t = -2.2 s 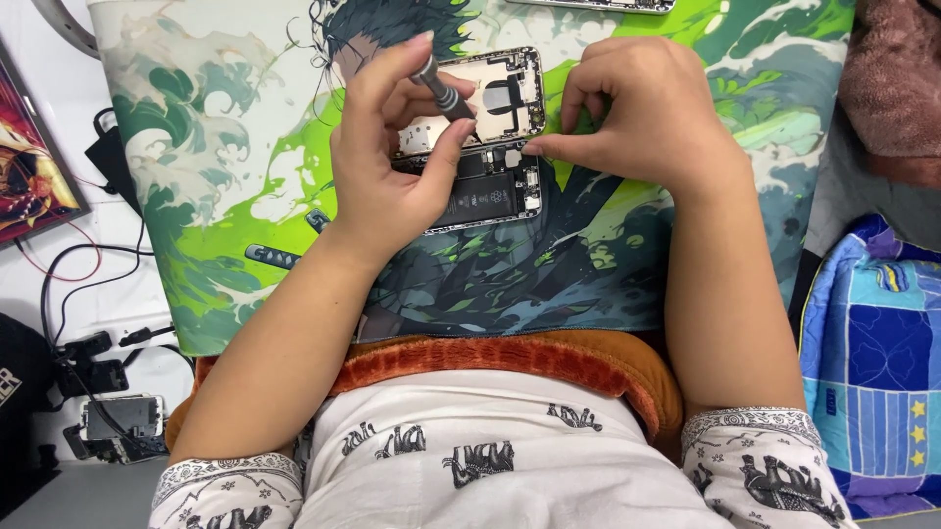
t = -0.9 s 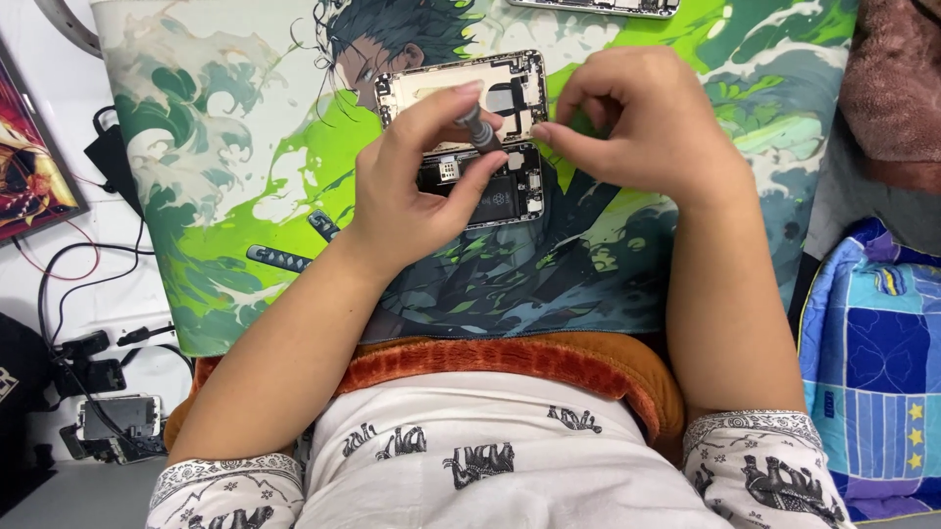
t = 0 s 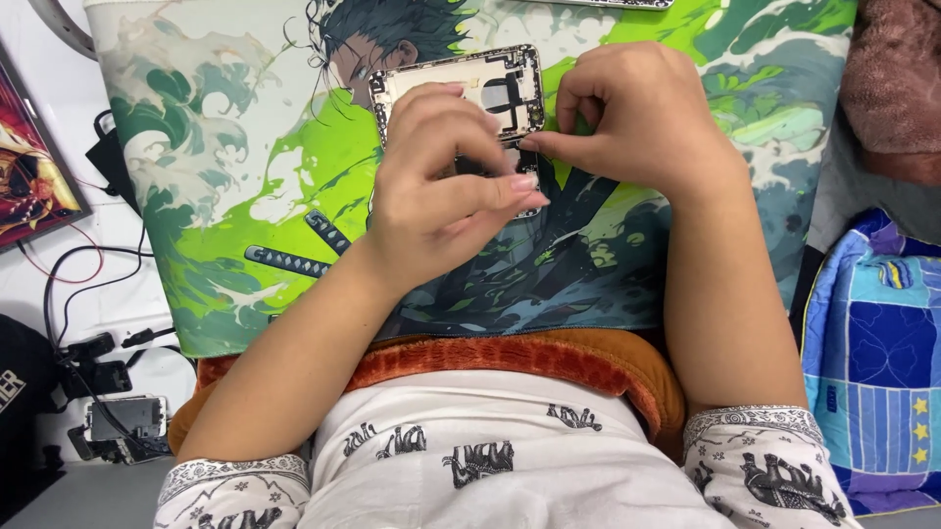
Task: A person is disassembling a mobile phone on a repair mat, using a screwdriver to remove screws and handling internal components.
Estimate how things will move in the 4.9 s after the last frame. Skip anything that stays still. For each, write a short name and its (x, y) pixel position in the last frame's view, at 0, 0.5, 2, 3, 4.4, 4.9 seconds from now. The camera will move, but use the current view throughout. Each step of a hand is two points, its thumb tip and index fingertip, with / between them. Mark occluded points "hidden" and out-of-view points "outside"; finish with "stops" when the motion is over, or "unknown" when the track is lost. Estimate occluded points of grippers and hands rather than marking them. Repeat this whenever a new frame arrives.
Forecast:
gray precision screwdriver: hidden hidden (404, 65) (411, 74) (424, 88) (417, 83)
left hand: (542, 193)/(531, 185) (535, 178)/(515, 195) (419, 84)/(379, 16) (436, 92)/(380, 29) (446, 106)/(405, 38) (443, 103)/(384, 39)
right hand: (529, 139)/(576, 137) (527, 143)/(575, 138) (503, 111)/(508, 113) (457, 110)/(465, 115) (472, 127)/(476, 123) (481, 121)/(486, 128)

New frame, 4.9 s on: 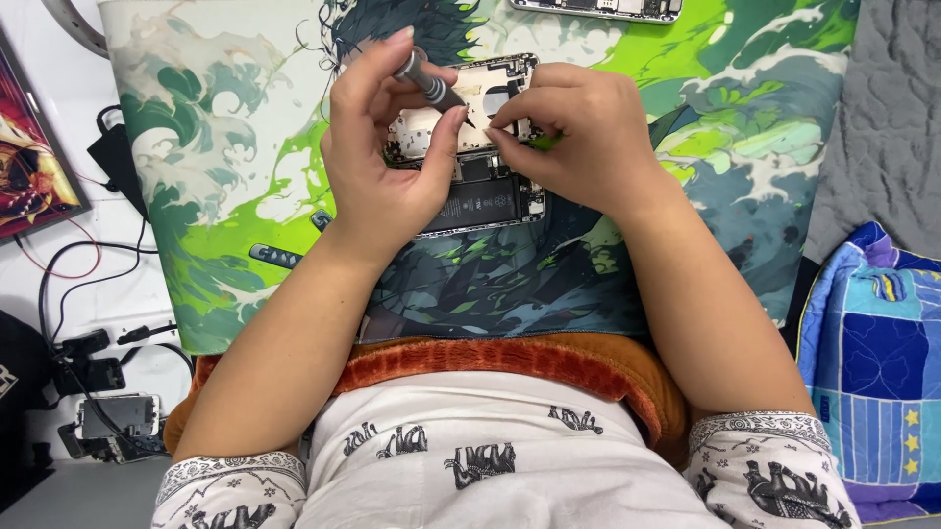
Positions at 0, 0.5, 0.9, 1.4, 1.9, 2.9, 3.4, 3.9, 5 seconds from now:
gray precision screwdriver: (434, 88) (434, 73) (436, 80) (424, 73) (410, 78) (437, 94) (452, 104) (456, 105) (476, 119)
left hand: (457, 108)/(405, 44) (451, 93)/(412, 31) (451, 98)/(415, 38) (442, 91)/(398, 31) (432, 96)/(380, 36) (457, 113)/(414, 56) (466, 119)/(439, 75) (469, 120)/(441, 74) (491, 139)/(475, 84)
right hand: (491, 127)/(496, 134) (481, 117)/(481, 121) (463, 117)/(470, 115) (499, 100)/(499, 96) (467, 110)/(472, 114) (468, 123)/(476, 129) (475, 124)/(486, 130) (477, 128)/(486, 135) (522, 157)/(569, 145)

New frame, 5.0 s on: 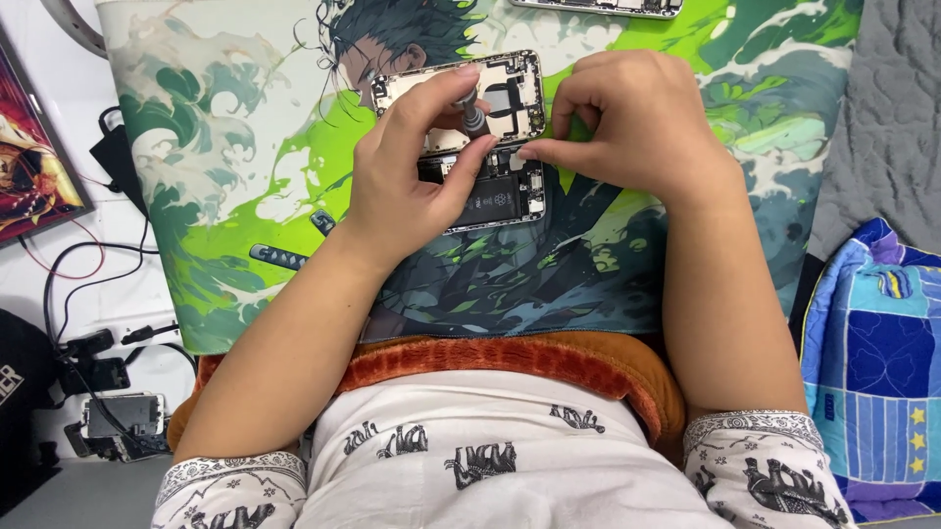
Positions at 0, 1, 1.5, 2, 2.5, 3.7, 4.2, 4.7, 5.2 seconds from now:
gray precision screwdriver: (473, 118) hidden hidden (411, 66) (414, 72) (452, 106) (467, 113) (497, 143) (530, 165)
left hand: (489, 137)/(471, 82) (507, 151)/(506, 165) (496, 149)/(511, 161) (430, 87)/(387, 21) (429, 89)/(393, 27) (473, 125)/(434, 76) (483, 128)/(463, 89) (520, 166)/(495, 113) (545, 193)/(540, 137)
right hand: (521, 155)/(569, 142) (524, 149)/(568, 144) (523, 148)/(564, 142) (521, 135)/(561, 135) (513, 113)/(518, 113) (483, 126)/(494, 131) (491, 127)/(497, 131) (545, 122)/(579, 127) (545, 146)/(574, 145)

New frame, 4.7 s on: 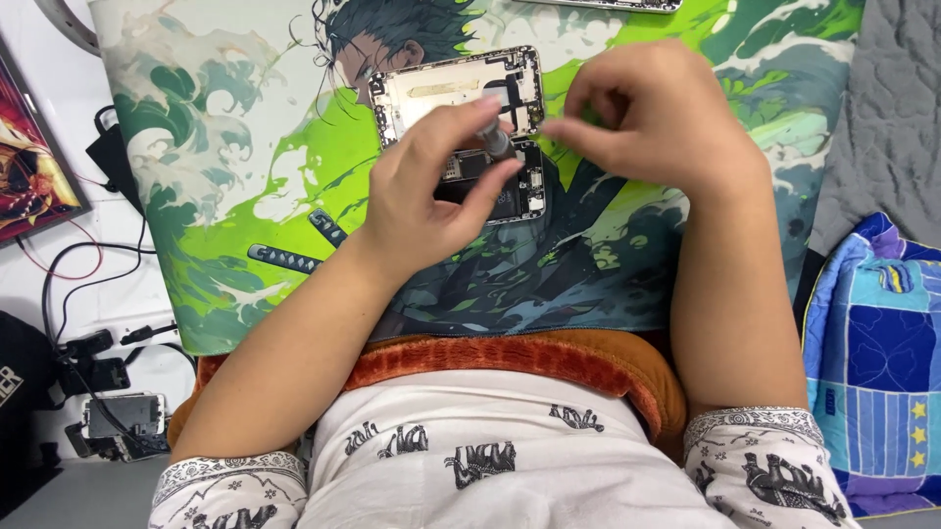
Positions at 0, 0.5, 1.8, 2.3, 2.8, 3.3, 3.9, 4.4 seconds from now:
gray precision screwdriver: (496, 141) (530, 163) hidden hidden hidden (465, 101) (440, 78) (399, 60)
left hand: (520, 164)/(494, 111) (545, 191)/(539, 135) (581, 202)/(575, 217) (568, 192)/(571, 210) (552, 197)/(575, 213) (485, 128)/(479, 85) (460, 100)/(420, 30) (426, 82)/(356, 14)
right hand: (544, 119)/(579, 124) (544, 143)/(573, 142) (546, 142)/(576, 142) (547, 144)/(575, 142) (566, 135)/(583, 142) (535, 142)/(576, 136) (475, 132)/(480, 119) (497, 90)/(501, 88)

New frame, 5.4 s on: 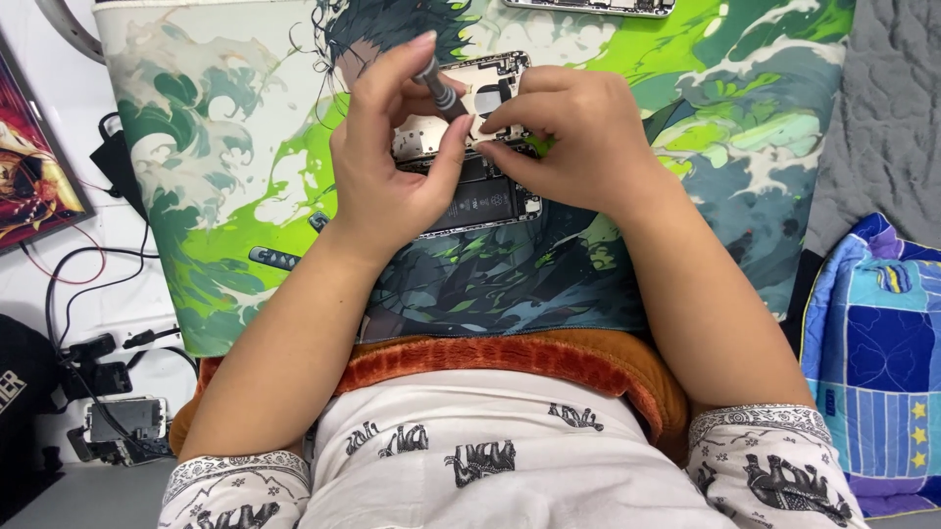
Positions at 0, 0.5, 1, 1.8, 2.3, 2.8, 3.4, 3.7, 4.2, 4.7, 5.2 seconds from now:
gray precision screwdriver: (444, 97) (458, 99) (454, 101) (458, 102) (458, 105) (451, 106) (527, 175) (529, 173) hidden hidden hidden
left hand: (469, 116)/(428, 49) (481, 123)/(444, 61) (479, 123)/(434, 60) (480, 123)/(444, 66) (481, 124)/(446, 74) (477, 127)/(430, 70) (543, 204)/(536, 148) (543, 201)/(543, 144) (577, 232)/(572, 223) (571, 234)/(568, 244) (561, 222)/(562, 234)
right hand: (479, 137)/(488, 135) (487, 133)/(497, 144) (488, 132)/(490, 141) (484, 130)/(497, 141) (485, 132)/(498, 140) (522, 106)/(531, 108) (551, 142)/(564, 148) (555, 139)/(566, 148) (543, 146)/(566, 147) (553, 141)/(565, 148) (544, 147)/(568, 145)

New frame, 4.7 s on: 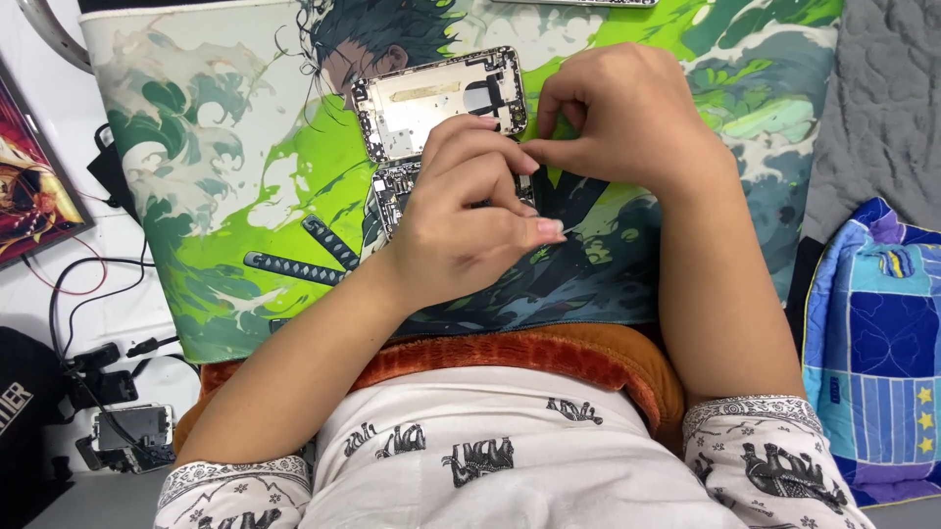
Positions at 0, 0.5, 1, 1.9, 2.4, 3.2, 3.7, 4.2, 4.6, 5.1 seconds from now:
gray precision screwdriver: hidden hidden (509, 176) (440, 90) (453, 104) (459, 114) (473, 143) (517, 184) (520, 188) hidden
left hand: (558, 229)/(555, 240) (548, 218)/(549, 229) (514, 184)/(523, 149) (456, 108)/(417, 48) (462, 121)/(445, 81) (470, 128)/(456, 91) (494, 163)/(472, 117) (531, 204)/(530, 162) (535, 205)/(540, 167) (560, 242)/(554, 248)
right hand: (542, 137)/(554, 143) (533, 143)/(557, 140) (525, 151)/(551, 140) (474, 132)/(482, 125) (478, 128)/(490, 134) (482, 134)/(491, 138) (542, 99)/(544, 109) (546, 143)/(557, 133) (547, 148)/(560, 136) (532, 157)/(563, 134)

